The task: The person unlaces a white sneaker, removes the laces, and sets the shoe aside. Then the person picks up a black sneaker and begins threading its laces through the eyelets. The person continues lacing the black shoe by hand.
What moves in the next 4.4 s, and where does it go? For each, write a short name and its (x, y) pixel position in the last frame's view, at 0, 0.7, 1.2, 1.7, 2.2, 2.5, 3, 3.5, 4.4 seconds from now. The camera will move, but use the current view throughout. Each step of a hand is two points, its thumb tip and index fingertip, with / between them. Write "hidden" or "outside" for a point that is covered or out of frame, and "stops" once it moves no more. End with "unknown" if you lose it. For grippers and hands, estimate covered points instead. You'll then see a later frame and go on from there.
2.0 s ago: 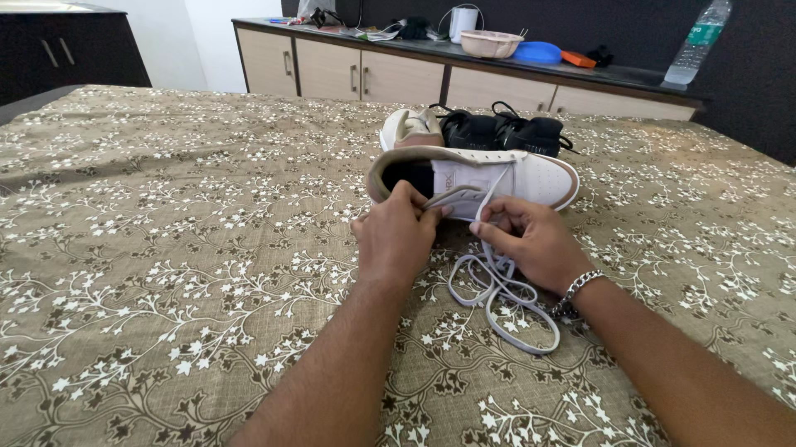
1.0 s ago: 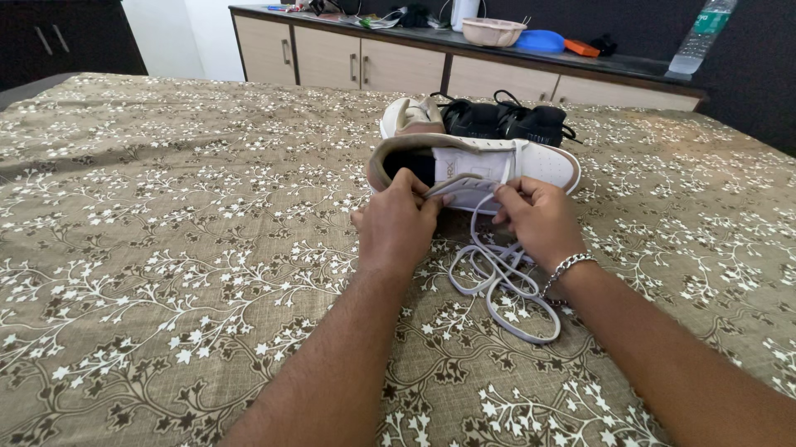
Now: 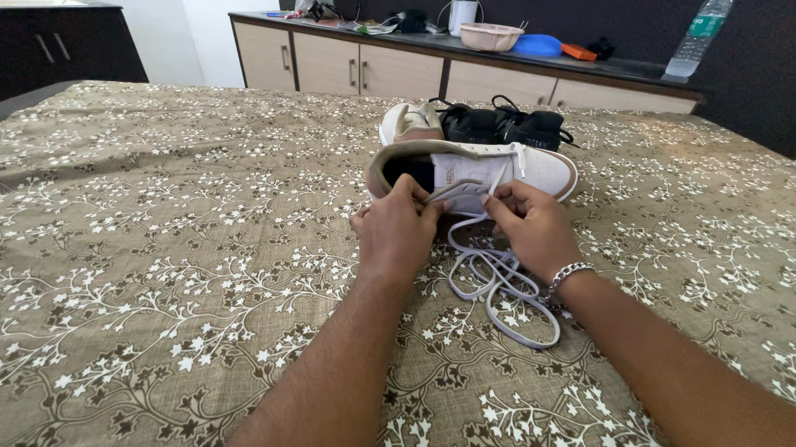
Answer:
white sneaker with brown heel: (473, 175) (473, 176) (473, 177) (475, 179) (477, 182) (480, 181) (486, 158) (507, 137) (533, 126)
left hand: (441, 206)/(425, 203) (443, 204)/(424, 202) (441, 201)/(423, 202) (426, 210)/(420, 193) (367, 230)/(397, 162) (386, 200)/(394, 182) (422, 216)/(403, 179) (437, 193)/(425, 178) (497, 231)/(490, 185)
right hand: (486, 201)/(488, 208) (496, 193)/(496, 214) (489, 228)/(486, 241) (521, 208)/(520, 225) (636, 156)/(642, 172) (620, 167)/(597, 207) (600, 178)/(626, 174) (468, 228)/(519, 143) (491, 202)/(524, 183)

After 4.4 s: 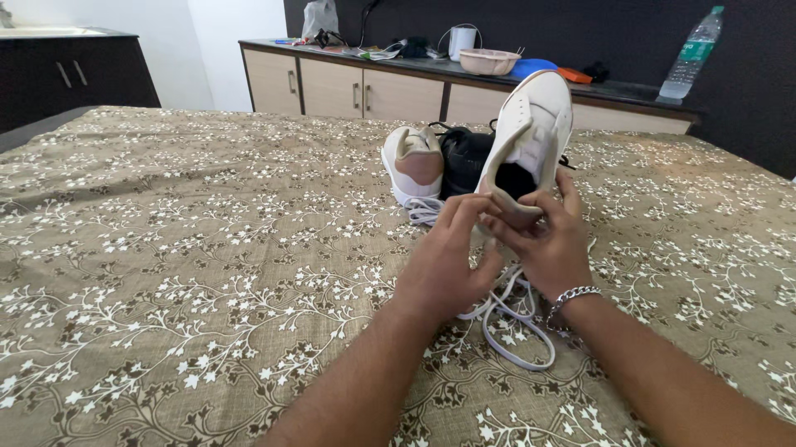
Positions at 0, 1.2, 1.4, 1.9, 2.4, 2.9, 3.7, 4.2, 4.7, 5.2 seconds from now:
white sneaker with brown heel: (526, 149) (443, 76) (418, 85) (394, 141) (396, 150) (397, 150) (420, 166) stops
white sneaker with brown heel: (413, 163) (374, 141) (348, 142) (338, 153) (344, 152) (349, 152) (363, 164) stops
white shoelace: (510, 317) (510, 317) (510, 317) (510, 317) (510, 317) (510, 317) (510, 317) (510, 317) (508, 300) (299, 232)
white shoelace: (423, 210) (423, 210) (423, 210) (423, 210) (423, 210) (423, 210) (401, 194) (378, 205) (350, 218) (350, 218)
left hand: (493, 249)/(486, 204) (390, 181)/(382, 160) (367, 177)/(358, 150) (349, 182)/(344, 152) (354, 180)/(348, 150) (360, 179)/(354, 145) (396, 222)/(405, 181) (381, 207)/(361, 182) (494, 246)/(483, 241) (132, 135)/(148, 136)
right hand: (488, 220)/(519, 202) (454, 139)/(479, 116) (432, 128)/(452, 108) (402, 158)/(418, 140) (398, 162)/(419, 140) (408, 177)/(424, 146) (404, 212)/(413, 196) (481, 188)/(487, 190) (521, 219)/(512, 224) (456, 301)/(447, 274)

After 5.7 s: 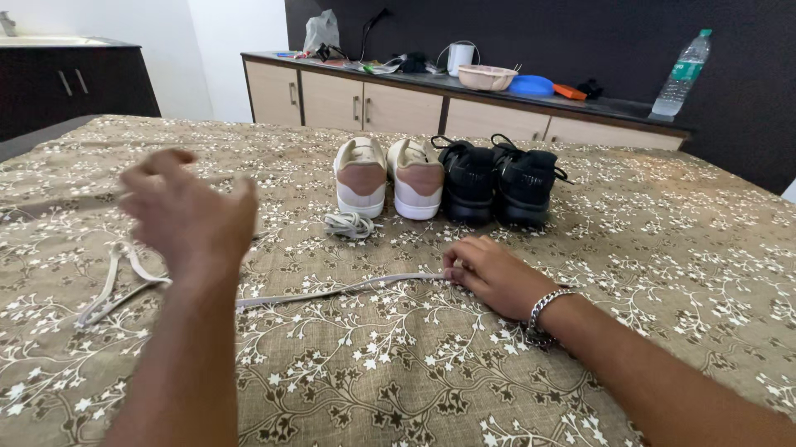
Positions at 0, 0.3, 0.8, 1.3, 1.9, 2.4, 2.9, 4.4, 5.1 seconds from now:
white shoelace: (249, 302) (206, 290) (223, 289) (231, 291) (236, 293) (240, 289) (276, 277) (304, 274) (321, 289)
left hand: (243, 190)/(180, 172) (438, 289)/(430, 248) (400, 199)/(396, 203) (482, 282)/(482, 243) (481, 245)/(475, 242) (474, 238)/(455, 248) (508, 268)/(496, 262) (458, 219)/(451, 229) (507, 241)/(497, 237)
right hand: (451, 275)/(453, 269) (461, 248)/(462, 242) (459, 263)/(458, 261) (536, 222)/(520, 232) (472, 244)/(471, 227) (502, 215)/(499, 251) (586, 192)/(568, 190) (501, 214)/(481, 247) (513, 226)/(494, 237)

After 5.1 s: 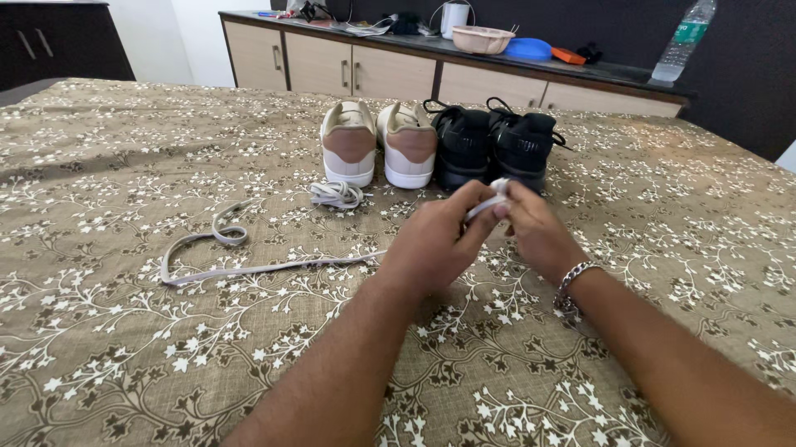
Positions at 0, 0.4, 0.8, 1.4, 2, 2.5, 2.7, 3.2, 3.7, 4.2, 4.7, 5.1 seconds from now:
white shoelace: (305, 262) (322, 259) (518, 217) (497, 202) (501, 204) (542, 161) (548, 163) (493, 226) (524, 177) (482, 220) (489, 232) (499, 223)
left hand: (502, 209)/(491, 206) (437, 180)/(425, 185) (497, 250)/(491, 235) (451, 210)/(440, 205) (485, 221)/(475, 209) (471, 232)/(458, 227) (500, 246)/(489, 232) (457, 194)/(446, 192) (493, 239)/(489, 230) (471, 201)/(457, 194) (494, 233)/(495, 212) (485, 230)/(493, 203)
right hand: (507, 194)/(487, 206) (514, 168)/(497, 204) (567, 154)/(539, 152) (516, 183)/(517, 214) (524, 185)/(486, 212) (615, 146)/(545, 149) (601, 137)/(547, 131) (503, 208)/(496, 228) (529, 180)/(511, 156) (468, 234)/(469, 246) (479, 255)/(473, 251) (491, 221)/(478, 220)

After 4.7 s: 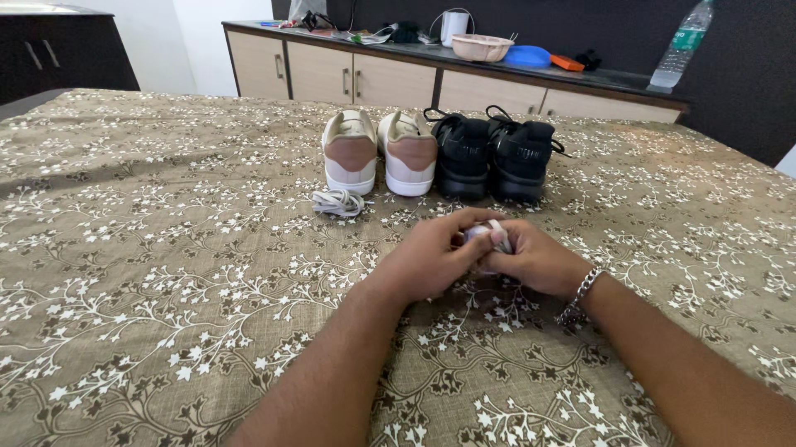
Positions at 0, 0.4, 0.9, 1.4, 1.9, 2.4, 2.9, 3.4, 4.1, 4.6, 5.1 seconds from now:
white shoelace: (489, 236) (499, 227) (493, 228) (490, 232) (460, 222) (427, 198) (427, 194) (430, 202) hidden hidden (416, 189)
black sneaker: (461, 156) (461, 156) (461, 156) (461, 156) (461, 156) (461, 156) (461, 156) (461, 156) (454, 143) (445, 144) (439, 69)
black sneaker: (520, 160) (520, 160) (520, 160) (520, 160) (520, 160) (520, 160) (520, 160) (520, 160) (501, 132) (491, 123) (483, 120)
left hand: (494, 237)/(495, 217) (485, 234)/(492, 208) (483, 253)/(489, 216) (476, 245)/(484, 213) (454, 221)/(452, 205) (425, 202)/(414, 199) (436, 202)/(421, 182) (427, 211)/(425, 194) (446, 135)/(458, 86) (453, 158)/(442, 115) (447, 103)/(439, 57)
right hand: (479, 259)/(473, 255) (491, 225)/(478, 224) (491, 216)/(470, 221) (484, 227)/(466, 230) (490, 213)/(491, 208) (484, 217)/(489, 223) (485, 220)/(485, 225) (474, 232)/(478, 233) (486, 182)/(536, 130) (478, 167)/(530, 106) (476, 174)/(527, 123)

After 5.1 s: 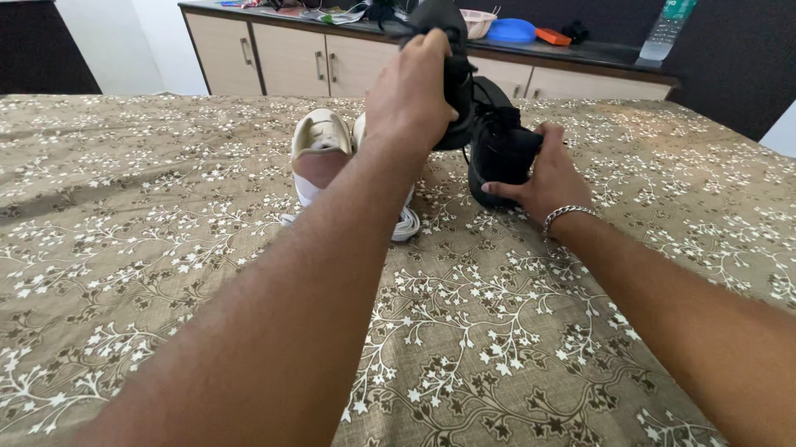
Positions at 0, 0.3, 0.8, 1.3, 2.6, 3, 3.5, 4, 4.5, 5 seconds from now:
black sneaker: (442, 77) (435, 69) (416, 107) (425, 119) (455, 153) (453, 150) (444, 146) (442, 147) (445, 147) (452, 142)
black sneaker: (500, 147) (499, 153) (489, 173) (508, 197) stops
left hand: (452, 114)/(442, 60) (444, 97)/(433, 28) (396, 167)/(382, 124) (433, 228)/(437, 204) (468, 287)/(452, 205) (460, 268)/(462, 222) (464, 264)/(455, 219) (460, 262)/(450, 219) stops
right hand: (484, 191)/(544, 131) (483, 193)/(538, 131) (474, 191)/(532, 128) (503, 166)/(531, 154) (504, 208)/(502, 205) (507, 212)/(513, 208) (536, 191)/(546, 188) (514, 213)/(526, 198) (611, 178)/(617, 181) (626, 184)/(627, 188)

